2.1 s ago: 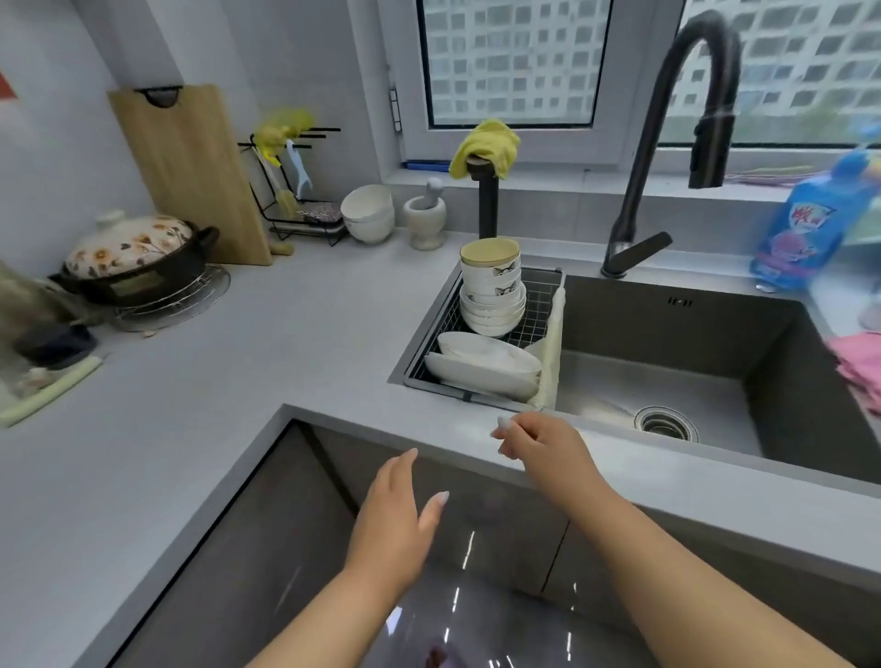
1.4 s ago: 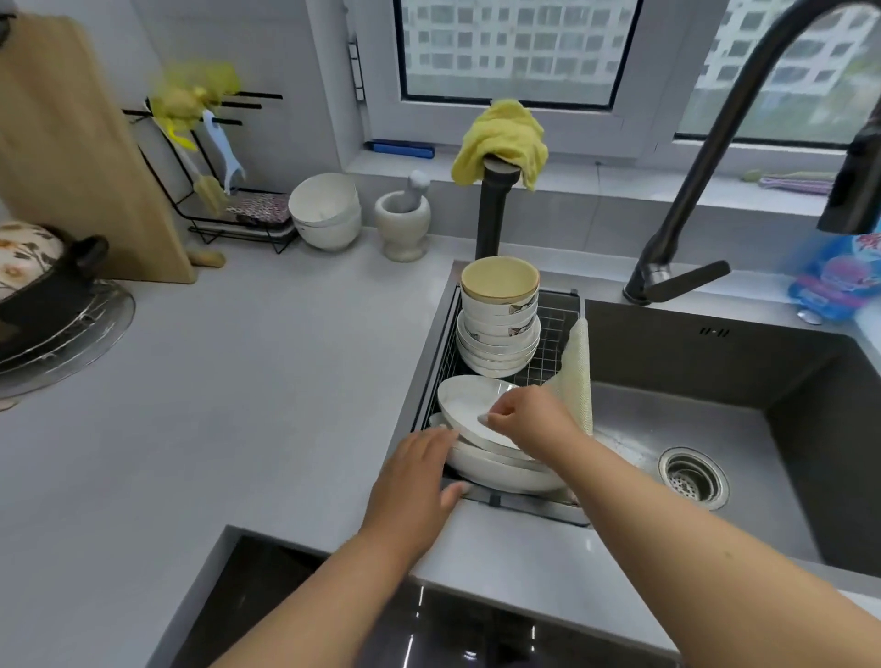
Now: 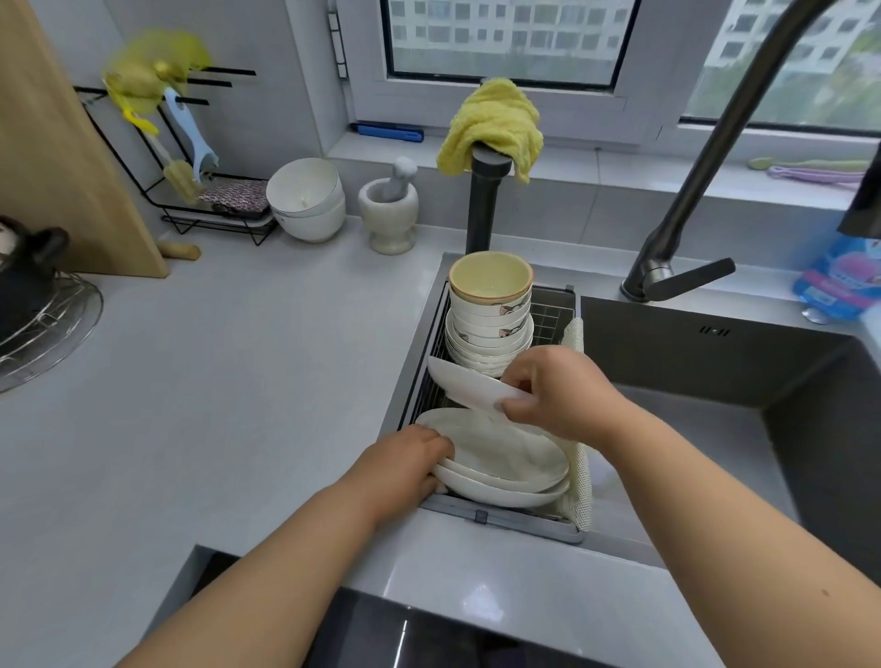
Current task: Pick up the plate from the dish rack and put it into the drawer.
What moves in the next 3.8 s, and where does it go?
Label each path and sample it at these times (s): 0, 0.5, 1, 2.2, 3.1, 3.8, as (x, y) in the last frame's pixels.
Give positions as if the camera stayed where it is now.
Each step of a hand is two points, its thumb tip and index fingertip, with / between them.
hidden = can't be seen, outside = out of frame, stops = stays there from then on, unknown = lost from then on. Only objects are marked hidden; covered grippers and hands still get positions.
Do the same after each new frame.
white plate: (489, 394) (498, 388) (489, 385) outside hidden hidden
left hand: (438, 477)/(446, 456) (403, 475)/(428, 468) (424, 452)/(448, 435) outside/(309, 667) unknown
right hand: (498, 399)/(513, 399) (508, 391)/(517, 386) (499, 380)/(509, 379) outside unknown

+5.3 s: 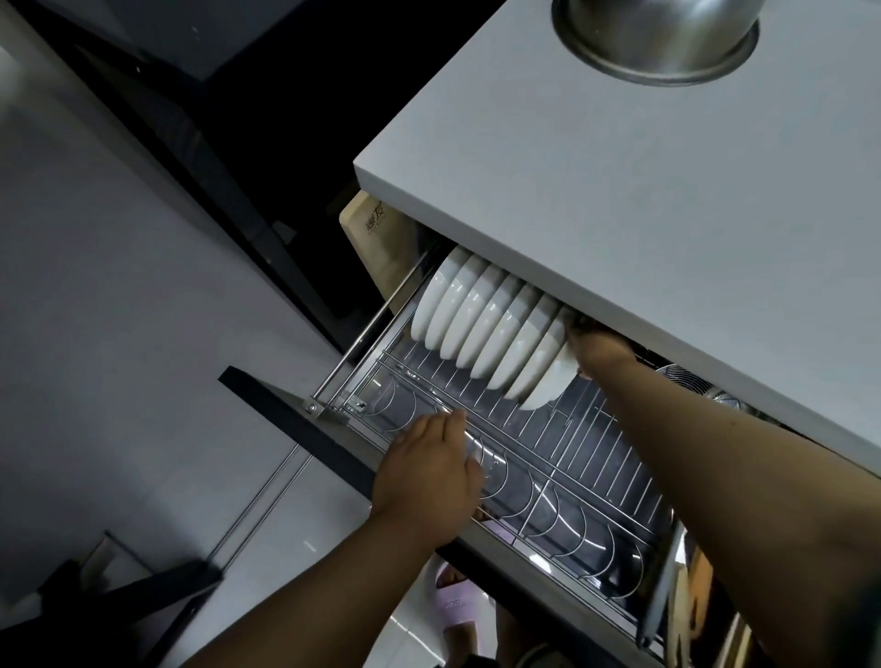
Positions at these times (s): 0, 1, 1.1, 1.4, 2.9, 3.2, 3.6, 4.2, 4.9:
left hand: (477, 443)/(461, 396) (703, 537)/(690, 469) (781, 583)/(770, 503) outside outside outside outside outside unknown
right hand: (578, 327)/(580, 342) (863, 598)/(862, 575) outside outside unknown

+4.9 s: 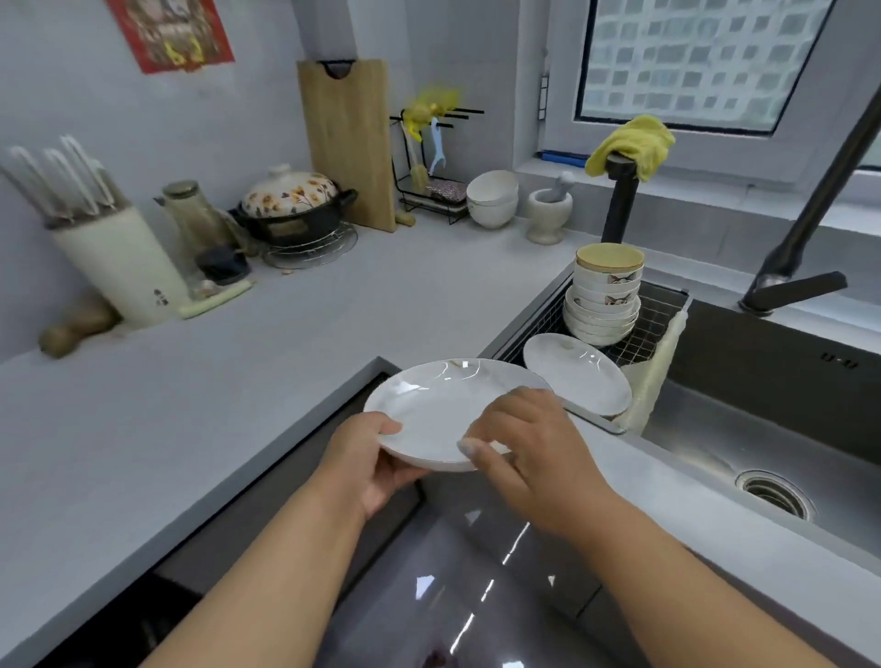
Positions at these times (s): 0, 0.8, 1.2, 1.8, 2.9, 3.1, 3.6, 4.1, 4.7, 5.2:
white plate: (458, 412) outside outside outside outside outside outside stops
left hand: (398, 435)/(412, 413) outside outside outside outside outside outside outside (331, 571)/(311, 525) (465, 454)/(443, 417)
right hand: (464, 429)/(472, 439) outside outside outside outside outside outside outside (446, 506)/(450, 487) (581, 435)/(576, 442)

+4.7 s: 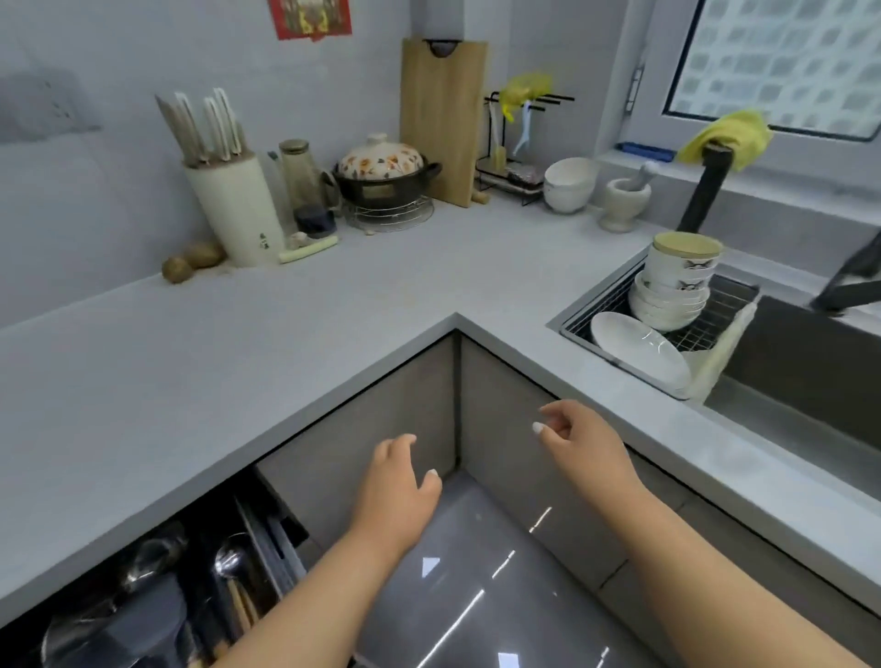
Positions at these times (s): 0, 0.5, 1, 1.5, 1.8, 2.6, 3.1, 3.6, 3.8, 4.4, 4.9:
white plate: (640, 350) (640, 350) (640, 350) (640, 351) (640, 344) (564, 340) (388, 441) outside outside outside outside
left hand: (432, 464)/(412, 430) (544, 393)/(523, 362) (591, 355)/(565, 316) (595, 357)/(573, 319) (595, 357)/(572, 321) (506, 320)/(524, 318) (303, 448)/(326, 451) outside outside outside outside
right hand: (536, 423)/(537, 411) (655, 386)/(649, 393) (620, 329)/(621, 338) (599, 341)/(602, 339) (613, 320)/(615, 329) (554, 362)/(562, 369) (439, 401)/(429, 395) (128, 640)/(124, 635) outside outside outside

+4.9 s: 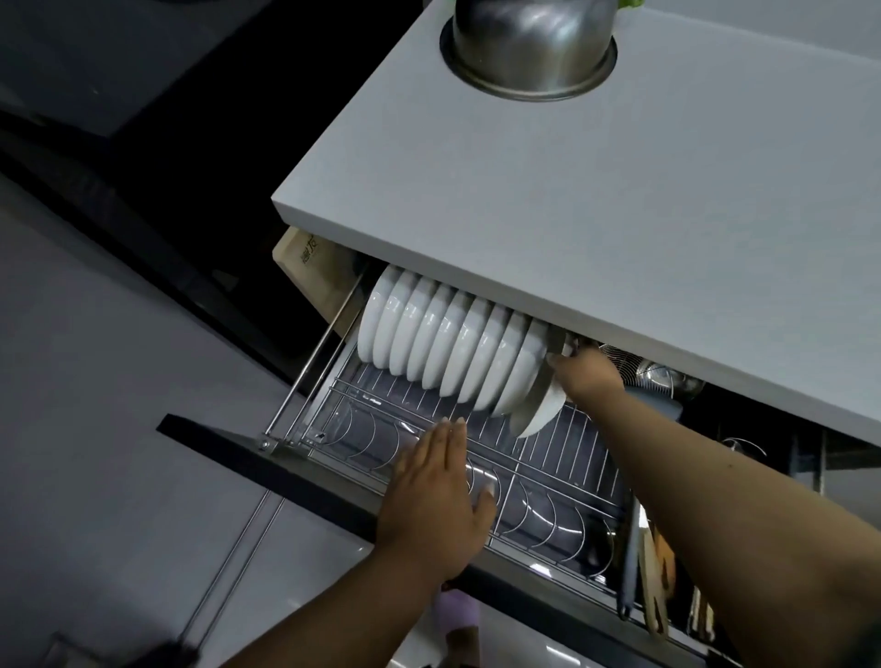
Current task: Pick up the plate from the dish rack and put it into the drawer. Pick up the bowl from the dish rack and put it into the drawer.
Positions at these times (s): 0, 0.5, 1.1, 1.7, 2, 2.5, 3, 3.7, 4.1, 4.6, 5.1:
white plate: (545, 393) (536, 390) (548, 370) stops
left hand: (493, 472)/(458, 404) (492, 476)/(459, 407) (488, 478)/(462, 418) (803, 536)/(795, 469) outside outside outside outside outside outside outside
right hand: (550, 354)/(565, 358) (537, 334)/(549, 337) (555, 396)/(571, 381) outside outside unknown

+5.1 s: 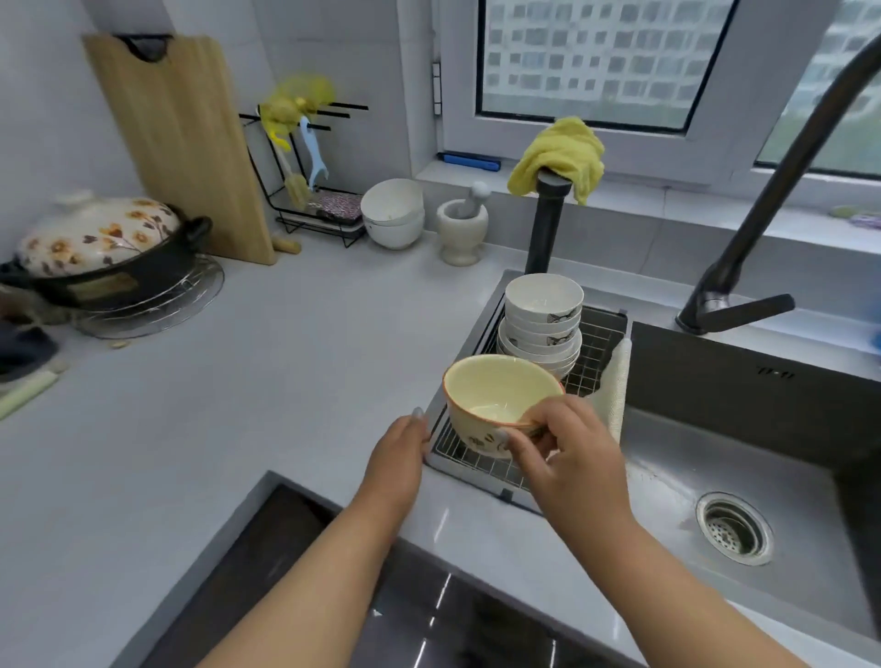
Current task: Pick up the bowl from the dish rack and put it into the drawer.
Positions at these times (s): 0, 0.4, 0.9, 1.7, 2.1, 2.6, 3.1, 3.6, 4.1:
yellow bowl with cartoon print: (501, 404) (446, 612) outside hidden hidden hidden hidden hidden hidden
left hand: (416, 407)/(439, 421) (406, 604)/(429, 592) outside unknown
right hand: (500, 432)/(524, 433) outside/(499, 659) outside unknown

